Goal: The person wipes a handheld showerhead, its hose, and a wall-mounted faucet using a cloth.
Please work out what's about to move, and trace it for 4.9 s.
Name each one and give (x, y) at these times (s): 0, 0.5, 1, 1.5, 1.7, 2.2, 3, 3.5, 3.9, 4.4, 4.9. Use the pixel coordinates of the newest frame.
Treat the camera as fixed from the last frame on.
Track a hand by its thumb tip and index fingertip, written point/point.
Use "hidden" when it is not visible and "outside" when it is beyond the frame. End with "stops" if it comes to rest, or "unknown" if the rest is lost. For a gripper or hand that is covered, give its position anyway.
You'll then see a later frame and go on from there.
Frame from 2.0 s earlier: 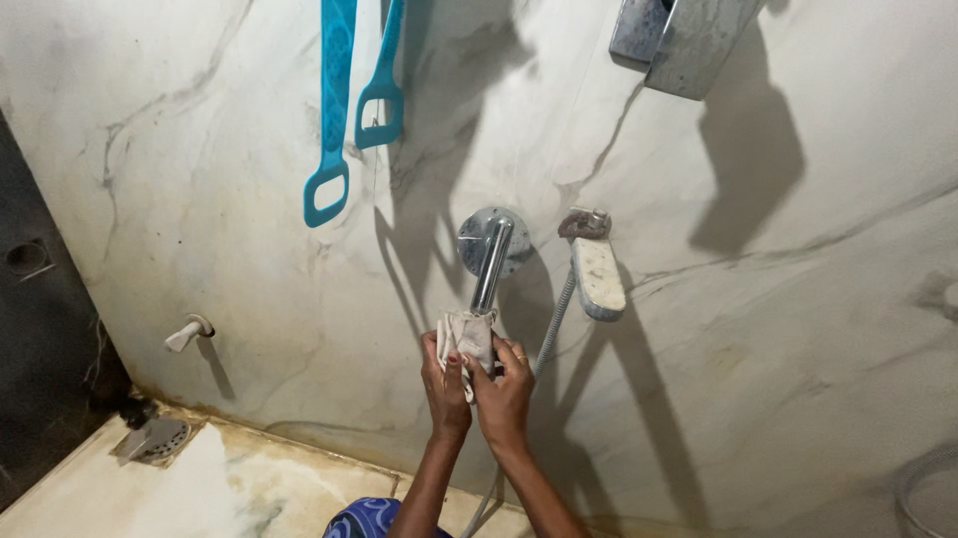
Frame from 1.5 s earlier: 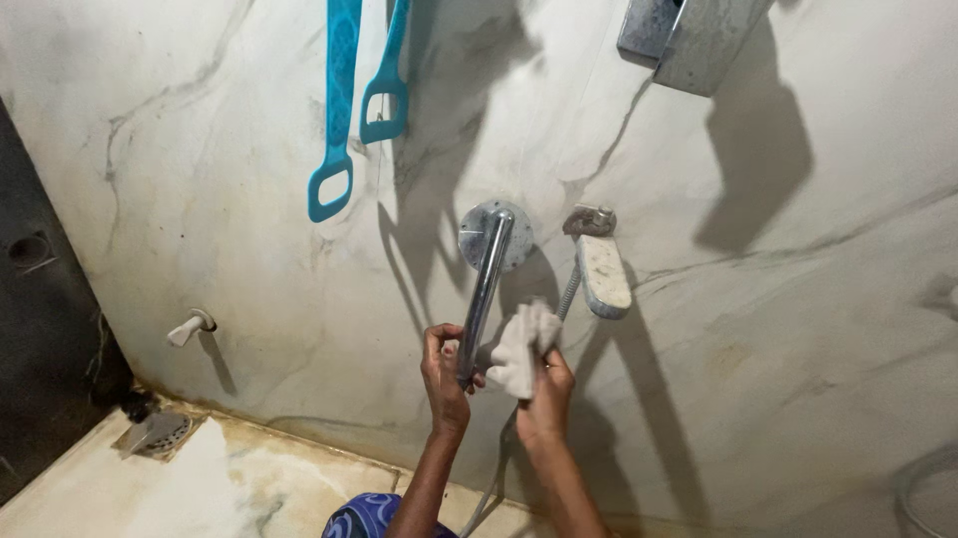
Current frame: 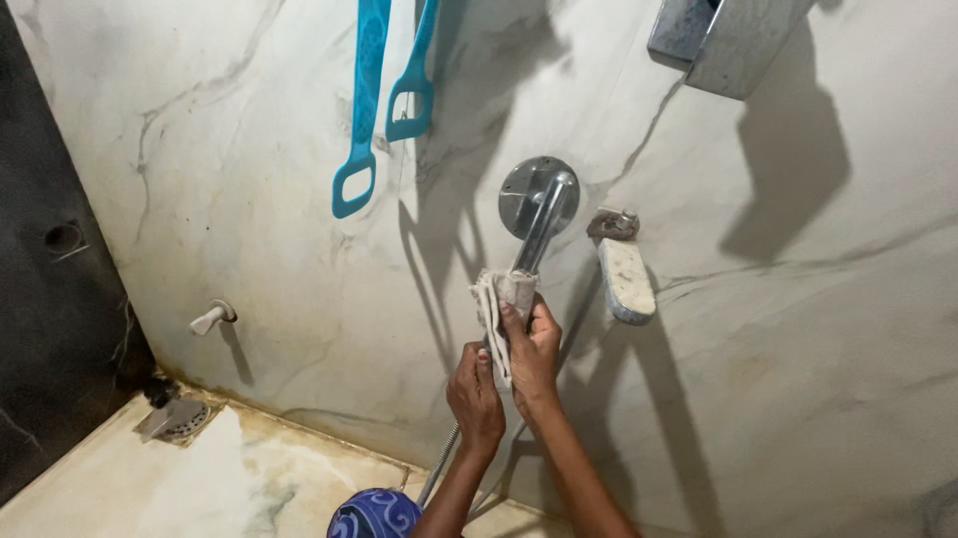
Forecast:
chrome handheld showerhead with hose: (530, 251) (526, 249) (531, 248) (518, 245) (525, 245) (526, 252) (522, 244) (526, 246) (516, 245) (508, 240) (523, 235)
off-white cleaning cloth: (503, 309) (489, 326) (503, 330) (501, 311) (501, 314) (496, 335) (495, 326) (498, 328) (495, 331) (507, 323) (497, 289)
left hand: (481, 351)/(491, 356) (474, 350)/(489, 348) (470, 345)/(484, 365) (473, 348)/(498, 371) (478, 350)/(500, 373) (475, 354)/(497, 369) (491, 350)/(496, 346) (500, 354)/(491, 349) stops
right hand: (504, 302)/(503, 293) (483, 329)/(488, 310) (514, 332)/(502, 337) (528, 296)/(507, 302) (527, 306)/(504, 317) (495, 336)/(496, 331) (489, 333)/(494, 317) (493, 334)/(492, 320) (487, 345)/(493, 321) (515, 326)/(504, 320) (498, 295)/(504, 280)

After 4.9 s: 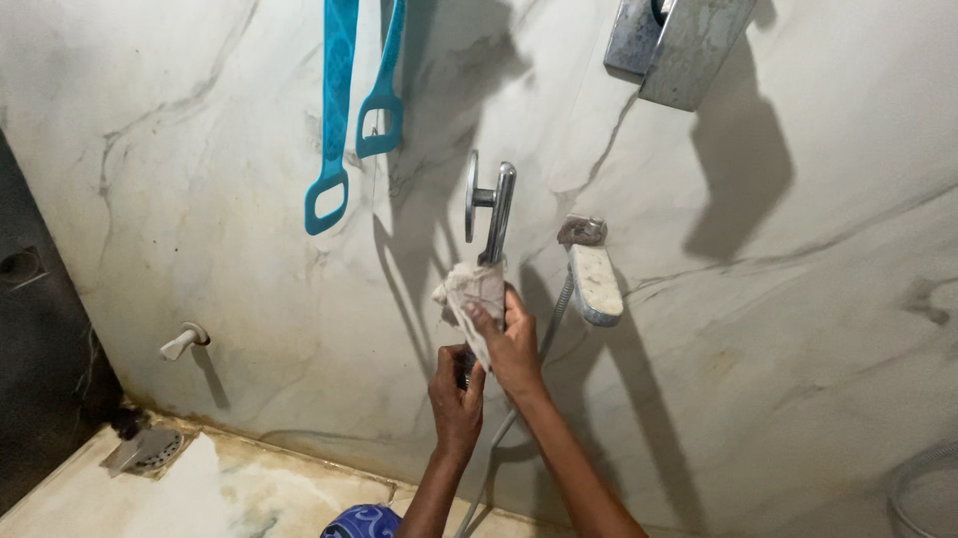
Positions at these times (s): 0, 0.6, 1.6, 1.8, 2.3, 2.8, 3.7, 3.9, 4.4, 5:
chrome handheld showerhead with hose: (494, 245) (470, 261) (477, 346) (473, 361) (463, 379) (425, 391) (370, 407) (376, 391) (429, 347) (471, 360)
off-white cleaning cloth: (472, 299) (473, 340) (515, 422) (526, 458) (519, 452) (530, 463) (566, 465) (618, 419) (623, 416) (544, 413)
left hand: (481, 360)/(471, 355) (440, 362)/(451, 347) (512, 385)/(499, 384) (509, 397)/(502, 395) (501, 410)/(499, 399) (467, 410)/(460, 389) (409, 413)/(410, 396) (416, 402)/(415, 386) (457, 373)/(461, 367) (490, 386)/(485, 388)
right hand: (473, 304)/(478, 289) (466, 346)/(478, 318) (506, 437)/(525, 392) (524, 472)/(535, 433) (517, 473)/(529, 438) (534, 479)/(537, 457) (579, 456)/(567, 447) (648, 418)/(624, 406) (670, 404)/(623, 387) (570, 413)/(540, 400)

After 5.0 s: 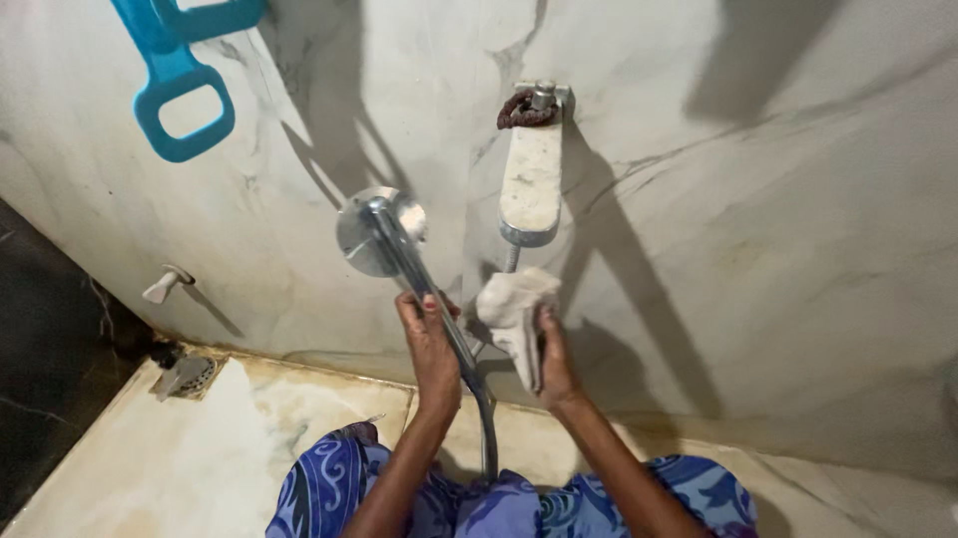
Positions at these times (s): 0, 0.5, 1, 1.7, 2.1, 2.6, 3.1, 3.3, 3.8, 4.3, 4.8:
chrome handheld showerhead with hose: (407, 269) (453, 262) (407, 255) (341, 251) (375, 248) (467, 270) (393, 263) (396, 257) (452, 236) (475, 250) (484, 276)
off-white cleaning cloth: (516, 314) (488, 306) (471, 341) (476, 385) (528, 317) (500, 313) (472, 348) (478, 347) (487, 296) (495, 307) (532, 308)
left hand: (429, 298)/(434, 297) (465, 307)/(468, 299) (422, 286)/(433, 285) (352, 276)/(372, 259) (392, 272)/(402, 260) (481, 305)/(480, 299) (415, 294)/(419, 287) (419, 292)/(424, 284) (463, 275)/(464, 262) (475, 286)/(484, 272) (484, 311)/(486, 291)
right hand: (543, 312)/(515, 298) (488, 322)/(484, 291) (470, 355)/(469, 321) (477, 380)/(475, 361) (551, 310)/(534, 304) (492, 326)/(486, 301) (469, 359)/(469, 329) (473, 358)/(471, 328) (486, 315)/(482, 282) (491, 313)/(488, 290) (535, 303)/(527, 287)

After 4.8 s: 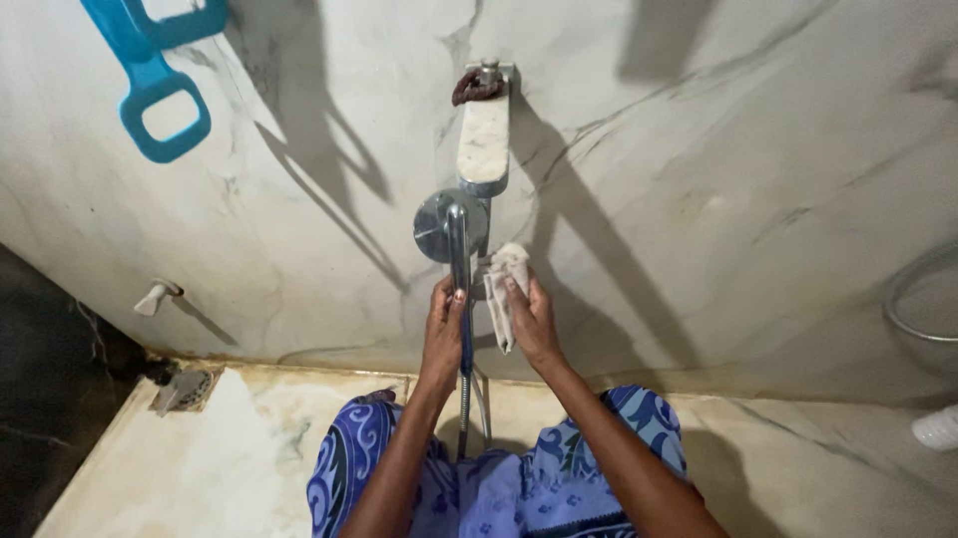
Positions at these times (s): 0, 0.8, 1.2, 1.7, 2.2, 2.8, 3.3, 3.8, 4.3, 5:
chrome handheld showerhead with hose: (458, 262) (474, 263) (432, 250) (327, 109) (341, 121) (325, 121) (321, 116) (342, 89) (301, 104) (275, 62)
off-white cleaning cloth: (506, 288) (523, 280) (534, 264) (520, 74) outside (229, 20) (212, 8) outside (276, 14) (183, 38)
left hand: (460, 293)/(462, 276) (480, 310)/(474, 296) (445, 297)/(433, 270) (360, 203)/(318, 158) (353, 192)/(342, 168) (335, 181)/(332, 154) (349, 179)/(324, 144) (340, 174)/(343, 145) (315, 181)/(321, 156) (311, 166)/(289, 131)
right hand: (508, 283)/(500, 270) (529, 284)/(526, 262) (548, 267)/(550, 246) (539, 96)/(538, 43) outside (279, 64)/(228, 40) (275, 80)/(215, 50) (336, 19)/outside (331, 49)/(288, 20) (264, 78)/(211, 45)

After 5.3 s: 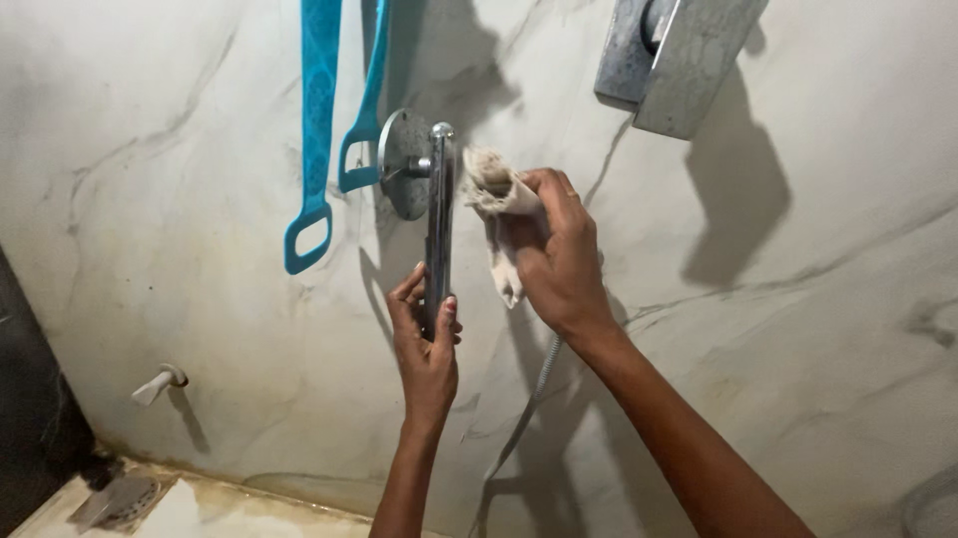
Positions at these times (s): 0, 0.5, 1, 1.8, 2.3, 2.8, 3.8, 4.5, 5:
chrome handheld showerhead with hose: (439, 217) (453, 214) (460, 219) (423, 242) (452, 218) (438, 226) (417, 252) (424, 252) (428, 252)
off-white cleaning cloth: (497, 206) (513, 217) (479, 251) (486, 314) (453, 250) (441, 287) (452, 419) (456, 433) (440, 464)
left hand: (449, 299)/(422, 268) (447, 306)/(435, 274) (455, 306)/(439, 277) (413, 312)/(420, 295) (427, 309)/(426, 294) (418, 314)/(417, 305) (422, 308)/(419, 286) (422, 306)/(426, 284) (429, 306)/(432, 292)
right hand: (508, 214)/(502, 193) (517, 213)/(511, 192) (472, 243)/(460, 236) (493, 328)/(489, 298) (451, 244)/(456, 227) (441, 281)/(437, 275) (454, 428)/(448, 390) (460, 424)/(448, 410) (438, 452)/(435, 421)

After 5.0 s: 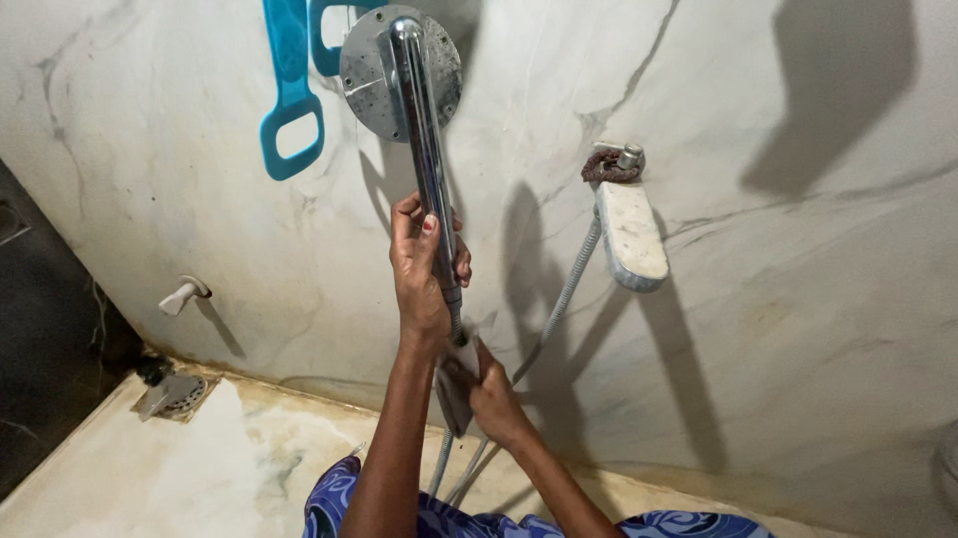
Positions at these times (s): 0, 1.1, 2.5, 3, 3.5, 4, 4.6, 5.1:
chrome handheld showerhead with hose: (425, 149) (380, 127) (404, 178) (468, 189) (512, 204) (588, 249) (807, 357) (816, 461)
off-white cleaning cloth: (457, 377) (504, 440) (557, 481) (583, 500) (607, 477) (659, 430) (735, 434) (783, 480)
left hand: (429, 215)/(434, 200) (402, 214)/(407, 194) (459, 301)/(456, 278) (519, 316)/(502, 286) (557, 329)/(537, 307) (594, 366)/(582, 334) (730, 440)/(719, 397) (741, 502)/(744, 464)
right hand: (454, 366)/(450, 335) (509, 442)/(511, 419) (566, 486)/(565, 458) (577, 493)/(572, 478) (600, 468)/(602, 455) (703, 423)/(667, 401) (834, 459)/(764, 395) (884, 493)/(814, 427)

